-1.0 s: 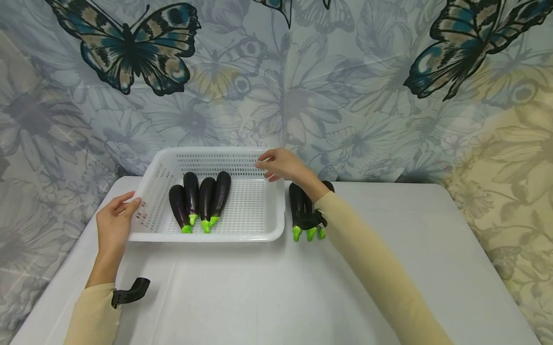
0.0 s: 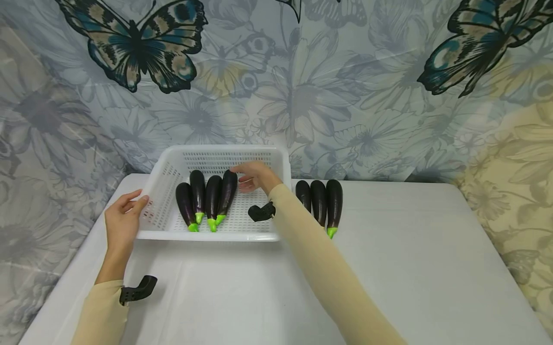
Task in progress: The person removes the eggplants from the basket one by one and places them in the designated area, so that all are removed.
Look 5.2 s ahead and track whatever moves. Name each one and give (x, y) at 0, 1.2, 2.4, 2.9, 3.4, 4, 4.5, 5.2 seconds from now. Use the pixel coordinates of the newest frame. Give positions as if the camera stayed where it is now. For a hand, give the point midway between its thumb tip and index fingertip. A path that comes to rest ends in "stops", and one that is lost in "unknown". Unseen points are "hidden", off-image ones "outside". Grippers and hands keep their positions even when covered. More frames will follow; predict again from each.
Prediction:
purple eggplant with green stem: (227, 195) (222, 190) (241, 174) (258, 174) (273, 180) (298, 184) (326, 184) (360, 198)
right hand: (241, 171) (228, 173) (250, 152) (266, 151) (279, 157) (304, 160) (334, 161) (368, 177)

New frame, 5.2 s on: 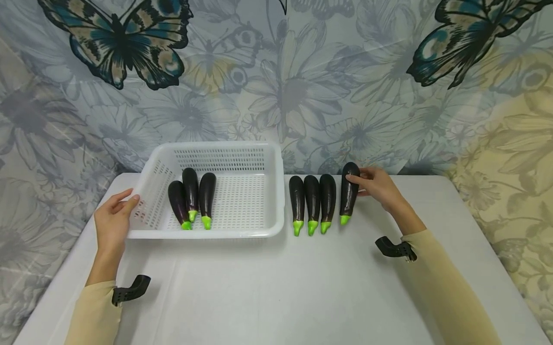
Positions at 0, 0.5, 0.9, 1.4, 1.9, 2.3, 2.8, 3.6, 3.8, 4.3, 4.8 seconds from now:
purple eggplant with green stem: (349, 192) (349, 202) (342, 200) (337, 200) stops
right hand: (360, 172) (359, 185) (354, 183) (356, 177) (359, 168) (352, 160) (328, 162) (284, 156) (270, 156) (240, 169) (222, 173)

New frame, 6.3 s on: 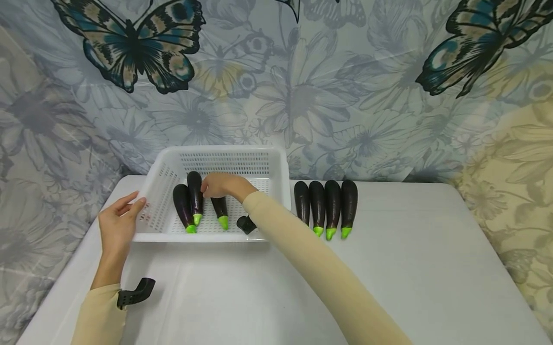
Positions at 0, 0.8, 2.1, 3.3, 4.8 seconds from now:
purple eggplant with green stem: (219, 201) (234, 197) (229, 184) (290, 180) (364, 199)
right hand: (211, 195) (234, 184) (230, 168) (297, 162) (375, 181)

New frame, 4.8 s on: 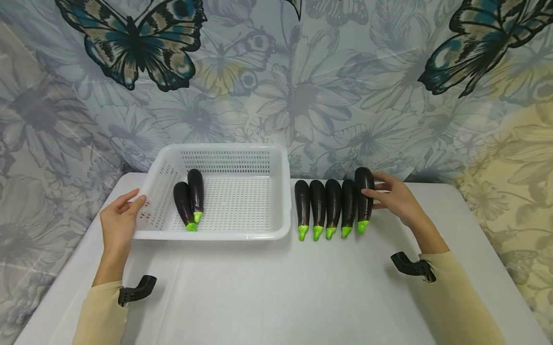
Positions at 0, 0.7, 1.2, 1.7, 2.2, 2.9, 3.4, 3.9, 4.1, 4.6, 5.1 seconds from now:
purple eggplant with green stem: (365, 198) (366, 207) stops
right hand: (376, 181) (379, 194) (378, 195) (390, 183) (381, 172) (343, 162) (313, 160) (269, 159) (251, 155) (219, 166) (208, 183)

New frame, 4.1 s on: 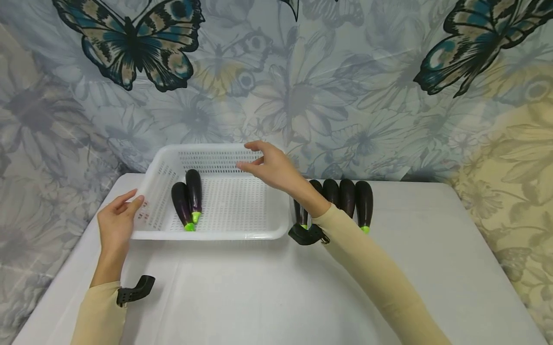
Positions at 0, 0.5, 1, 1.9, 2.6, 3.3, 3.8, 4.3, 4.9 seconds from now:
purple eggplant with green stem: (194, 194) (194, 194) (195, 193) (196, 194) (200, 187) (214, 176) (233, 174) (263, 169) (314, 168)
right hand: (249, 155) (217, 166) (206, 184) (203, 190) (205, 186) (223, 170) (241, 167) (275, 161) (329, 160)

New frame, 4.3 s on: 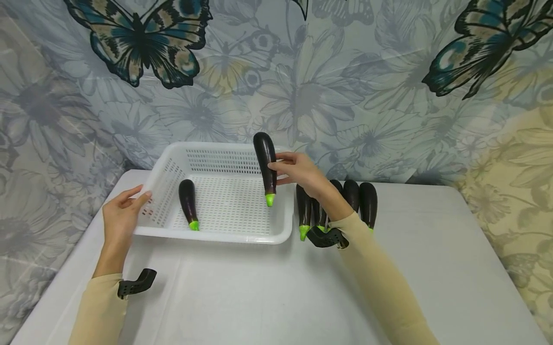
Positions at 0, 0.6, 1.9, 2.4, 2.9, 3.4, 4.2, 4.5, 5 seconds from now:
purple eggplant with green stem: (267, 168) (319, 167) (393, 198) (385, 206) stops
right hand: (279, 160) (334, 160) (407, 194) (399, 203) (398, 204) (404, 201) (404, 175) (395, 169) (374, 162)

